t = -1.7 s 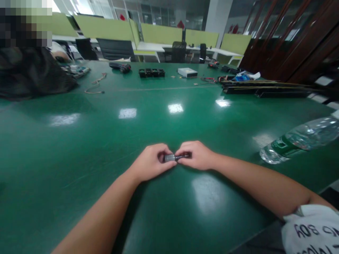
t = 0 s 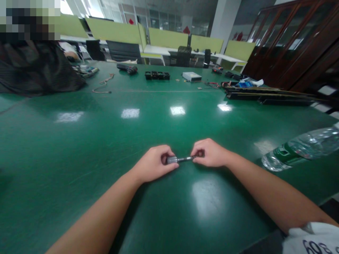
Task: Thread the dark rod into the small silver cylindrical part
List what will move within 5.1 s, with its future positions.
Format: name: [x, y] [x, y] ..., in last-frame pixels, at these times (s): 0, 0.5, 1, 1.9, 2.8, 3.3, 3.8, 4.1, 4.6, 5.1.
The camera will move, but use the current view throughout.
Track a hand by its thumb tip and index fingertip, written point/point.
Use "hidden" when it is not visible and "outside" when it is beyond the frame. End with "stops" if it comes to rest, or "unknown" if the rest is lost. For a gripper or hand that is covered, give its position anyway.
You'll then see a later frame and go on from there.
short dark rod (marker cap): [197, 155] [186, 157] [187, 157] [188, 157] [198, 153] [192, 154] stops
right hand: [194, 161]/[191, 160] [181, 162]/[179, 158] [183, 162]/[178, 159] [185, 161]/[181, 160] [195, 158]/[193, 157] [186, 161]/[184, 158] [182, 161]/[179, 159] [182, 162]/[179, 159] [184, 161]/[181, 159] [186, 161]/[184, 159]

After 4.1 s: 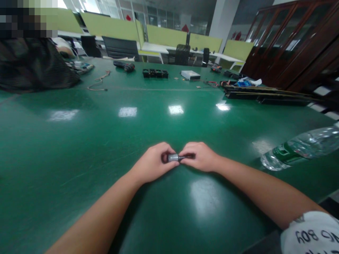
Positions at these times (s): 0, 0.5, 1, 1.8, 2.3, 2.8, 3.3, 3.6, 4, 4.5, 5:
short dark rod (marker cap): [187, 156] [188, 156] [189, 156] [198, 152] [188, 155] [187, 157] [188, 156] [189, 156] [191, 156] [198, 151] [188, 156]
right hand: [181, 162]/[179, 159] [184, 161]/[180, 159] [185, 161]/[183, 159] [196, 157]/[195, 155] [181, 161]/[179, 158] [183, 162]/[178, 158] [183, 161]/[180, 160] [184, 161]/[181, 159] [186, 160]/[183, 159] [195, 156]/[194, 154] [181, 163]/[179, 159]

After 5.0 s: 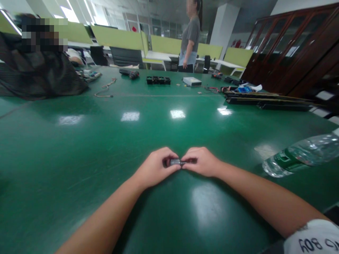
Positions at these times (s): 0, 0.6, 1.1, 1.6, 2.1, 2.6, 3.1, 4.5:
short dark rod (marker cap): [189, 161] [189, 162] [190, 162] [190, 162] [191, 162] [197, 156] [188, 161] [190, 162]
right hand: [183, 168]/[181, 164] [185, 168]/[181, 164] [185, 167]/[183, 165] [185, 167]/[183, 165] [187, 166]/[186, 164] [195, 161]/[194, 160] [184, 167]/[182, 163] [186, 167]/[183, 165]

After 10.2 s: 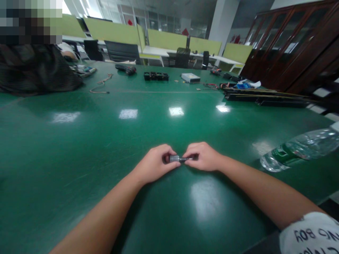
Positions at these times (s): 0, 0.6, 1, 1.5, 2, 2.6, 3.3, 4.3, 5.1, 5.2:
short dark rod (marker cap): [191, 158] [201, 153] [194, 155] [188, 159] [189, 158] [192, 158] [200, 151] [188, 158] stops
right hand: [187, 163]/[183, 161] [199, 160]/[198, 157] [189, 163]/[188, 159] [185, 165]/[180, 161] [186, 163]/[181, 161] [189, 163]/[184, 161] [199, 159]/[197, 155] [185, 164]/[181, 161] [187, 163]/[184, 161] [187, 163]/[184, 161]

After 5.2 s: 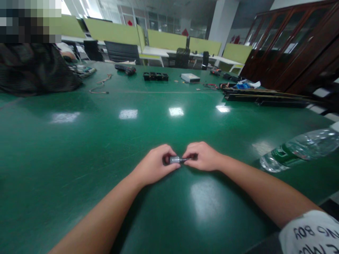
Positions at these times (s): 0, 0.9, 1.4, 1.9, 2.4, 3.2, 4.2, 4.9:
short dark rod (marker cap): [190, 158] [199, 153] [197, 154] [187, 158] [188, 158] [191, 158] [192, 155] [188, 158]
right hand: [187, 163]/[184, 162] [197, 161]/[196, 157] [194, 163]/[192, 158] [183, 164]/[179, 160] [184, 164]/[180, 162] [186, 164]/[184, 161] [188, 163]/[186, 159] [183, 163]/[179, 160]

